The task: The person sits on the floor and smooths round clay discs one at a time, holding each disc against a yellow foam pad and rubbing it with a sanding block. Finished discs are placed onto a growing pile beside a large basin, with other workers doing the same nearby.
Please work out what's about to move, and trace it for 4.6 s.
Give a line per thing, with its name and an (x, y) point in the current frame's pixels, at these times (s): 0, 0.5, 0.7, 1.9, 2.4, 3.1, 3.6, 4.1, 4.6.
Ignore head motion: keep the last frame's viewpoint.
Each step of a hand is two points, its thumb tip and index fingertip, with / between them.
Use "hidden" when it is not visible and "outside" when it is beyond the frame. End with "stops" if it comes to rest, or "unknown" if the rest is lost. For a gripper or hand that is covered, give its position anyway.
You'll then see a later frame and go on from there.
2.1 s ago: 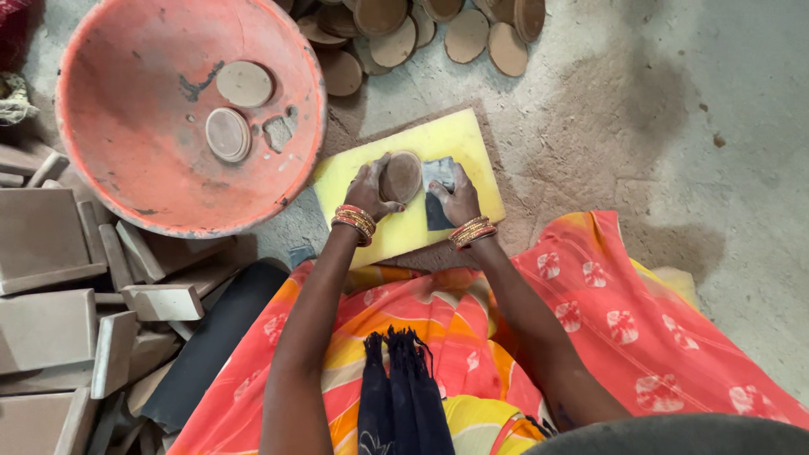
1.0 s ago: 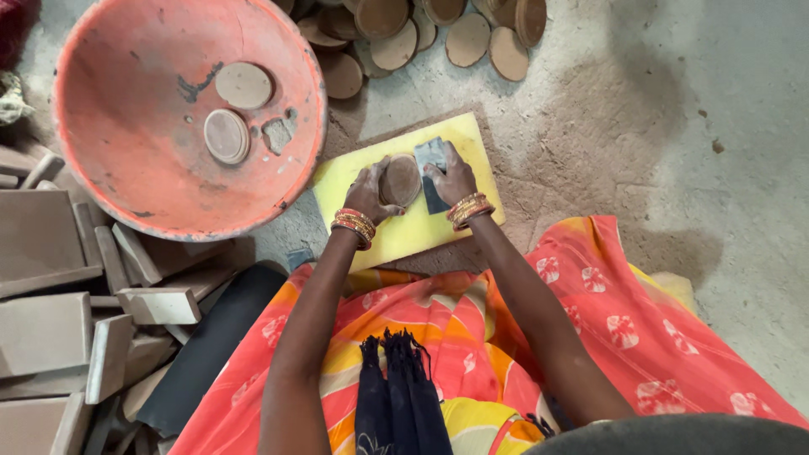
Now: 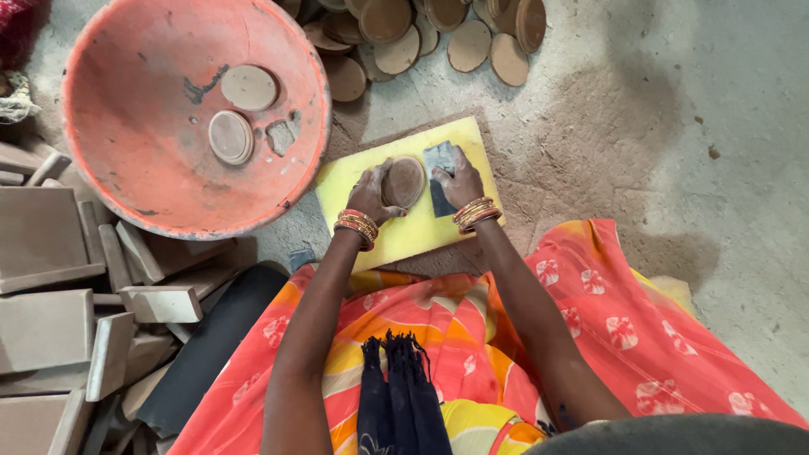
round clay disc: (404, 182) (402, 183) (402, 179) (400, 167) (409, 161) (405, 146) (401, 161) stops
grey and black sanding block: (441, 178) (438, 185) (434, 172) (430, 156) (441, 153) (438, 141) (440, 185) (423, 138) (436, 202)
left hand: (404, 218)/(388, 159) (404, 216)/(388, 159) (404, 212)/(388, 156) (404, 201)/(388, 144) (412, 193)/(394, 138) (415, 179)/(392, 121) (405, 192)/(388, 139) (406, 187)/(389, 137) (407, 182)/(389, 130)
right hand: (435, 174)/(450, 153) (432, 175)/(444, 152) (430, 170)/(440, 144) (423, 148)/(439, 122) (432, 145)/(447, 129) (426, 132)/(441, 97) (433, 178)/(449, 156) (416, 138)/(420, 105) (431, 192)/(441, 171)

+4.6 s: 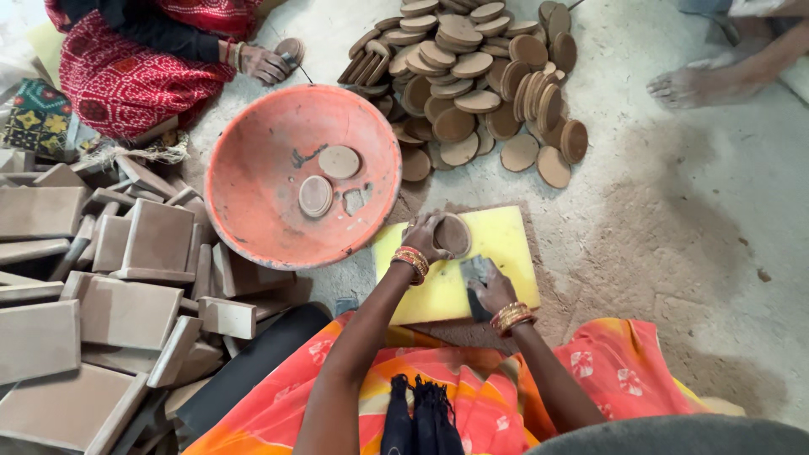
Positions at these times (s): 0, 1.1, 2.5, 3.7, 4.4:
round clay disc: (451, 236) (447, 243) (451, 234) (436, 270) (438, 252)
grey and black sanding block: (475, 284) (468, 230) (470, 279) (443, 261) (454, 245)
left hand: (451, 261)/(442, 214) (450, 270)/(437, 221) (456, 259)/(440, 206) (448, 269)/(444, 264) (451, 260)/(444, 247)
right hand: (472, 274)/(483, 257) (468, 234)/(473, 208) (469, 282)/(469, 252) (463, 275)/(448, 247) (456, 255)/(447, 226)

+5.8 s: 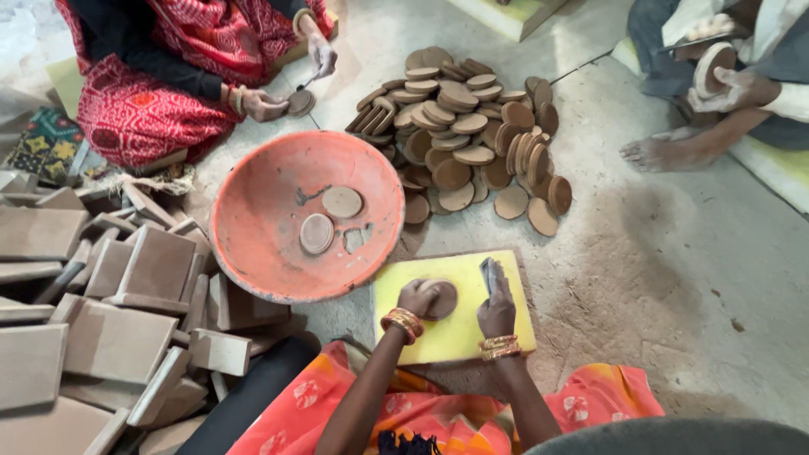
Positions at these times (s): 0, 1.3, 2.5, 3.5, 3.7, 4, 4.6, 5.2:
grey and black sanding block: (490, 277) (482, 267) (544, 241) (476, 263) (540, 231) (538, 249) (517, 258) (512, 226)
left hand: (440, 286)/(433, 281) (552, 372)/(543, 331) (420, 246)/(357, 253) (473, 269)/(443, 249) (360, 225)/(302, 243) (371, 235)/(331, 230) (452, 259)/(430, 255) (399, 242)/(351, 234)
right hand: (492, 301)/(492, 261) (485, 286)/(486, 252) (538, 261)/(552, 226) (485, 273)/(476, 250) (538, 247)/(536, 217) (540, 262)/(547, 228) (520, 271)/(529, 244) (514, 248)/(518, 216)

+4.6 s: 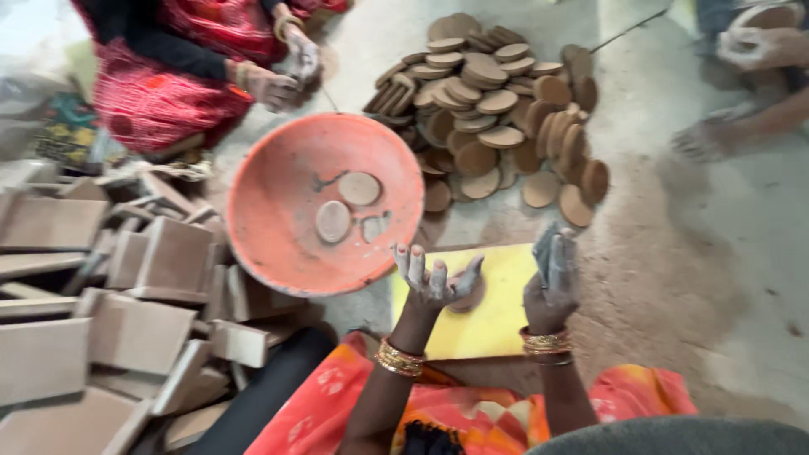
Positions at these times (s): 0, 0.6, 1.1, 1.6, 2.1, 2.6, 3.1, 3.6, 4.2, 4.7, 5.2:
round clay disc: (465, 294) (465, 294) (465, 294) (475, 282) (481, 273) (455, 285) (459, 298) (457, 306) (439, 295) (438, 295) (448, 291)
grey and black sanding block: (546, 253) (542, 217) (607, 215) (594, 255) (559, 254) (478, 288) (480, 294) (478, 297) (459, 299) (458, 298) (469, 277)
left hand: (474, 253)/(450, 253) (419, 231)/(368, 224) (370, 211)/(313, 220) (489, 285)/(470, 249) (496, 272)/(478, 261) (478, 290)/(474, 272) (475, 302)/(472, 288) (467, 312)/(466, 296) (457, 299)/(448, 282) stops
right hand: (548, 266)/(560, 238) (543, 240)/(549, 206) (598, 238)/(618, 200) (582, 269)/(605, 241) (554, 268)/(559, 243) (471, 296)/(457, 272) (485, 303)/(466, 278) (482, 309)/(462, 285) (466, 309)/(448, 278) (465, 306)/(450, 277) (477, 302)/(461, 269)

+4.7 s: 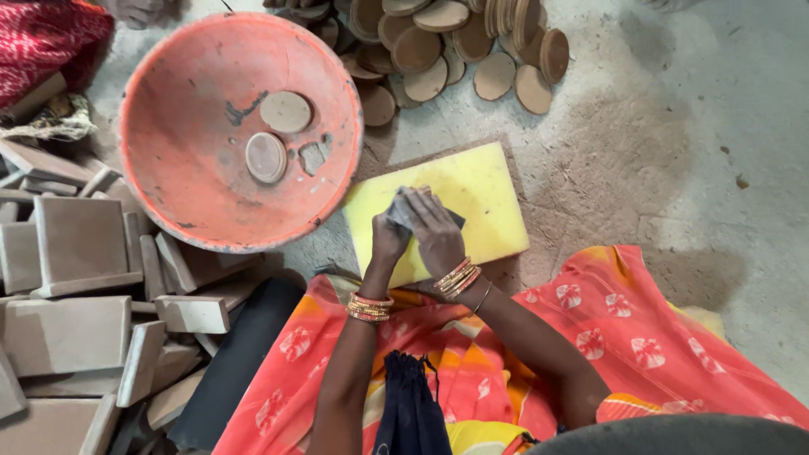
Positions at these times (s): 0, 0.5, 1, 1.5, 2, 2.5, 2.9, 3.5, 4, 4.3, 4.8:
round clay disc: (397, 212) (407, 207) (412, 199) (424, 193) (425, 198) (406, 201) (407, 205) (409, 210) (408, 204) (406, 205) (416, 210)
grey and black sanding block: (418, 211) (428, 186) (433, 197) (449, 194) (457, 185) (450, 193) (434, 204) (415, 172) (417, 153) (432, 199) (434, 195)
left hand: (418, 213)/(410, 193) (417, 211)/(412, 196) (432, 199)/(411, 166) (442, 201)/(417, 164) (449, 196)/(432, 174) (433, 206)/(398, 174) (439, 212)/(399, 176) (431, 210)/(411, 185) (427, 211)/(397, 175) (424, 210)/(395, 177) (428, 214)/(408, 183)
right hand: (428, 217)/(407, 191) (440, 209)/(418, 179) (429, 192)/(433, 185) (448, 187)/(449, 178) (451, 180)/(457, 170) (439, 194)/(452, 178) (426, 209)/(440, 189) (416, 188)/(430, 155) (410, 159)/(421, 133) (423, 202)/(438, 188) (424, 196)/(440, 174)

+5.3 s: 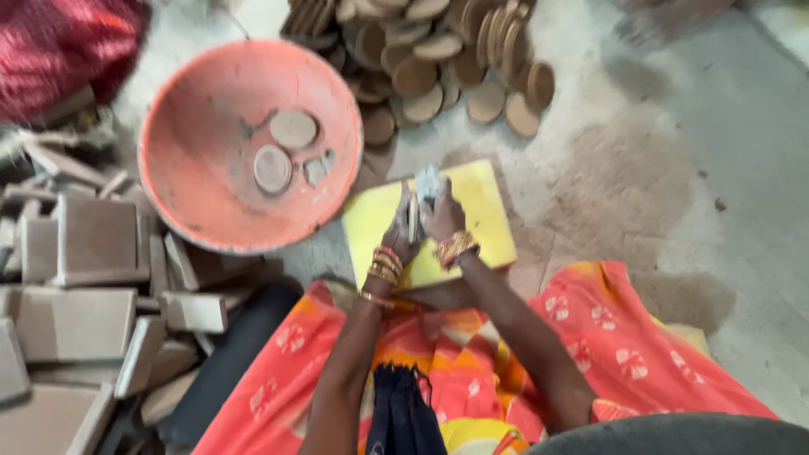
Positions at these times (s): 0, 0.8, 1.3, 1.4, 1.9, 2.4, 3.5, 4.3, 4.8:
grey and black sanding block: (427, 193) (421, 206) (434, 178) (430, 201) (430, 168) (467, 182) (447, 218) (441, 225) (440, 227)
left hand: (421, 230)/(402, 188) (423, 208)/(401, 179) (422, 223)/(409, 188) (425, 221)/(408, 187) (419, 224)/(419, 192) (425, 215)/(415, 202) (410, 199)/(408, 197) (403, 192)/(400, 188) (405, 191)/(402, 186)
right hand: (421, 198)/(444, 170) (414, 211)/(436, 188) (423, 181)/(434, 161) (423, 201)/(443, 180) (416, 163)/(415, 153) (455, 187)/(463, 167) (439, 221)/(449, 202) (434, 226)/(446, 210) (433, 228)/(448, 211)

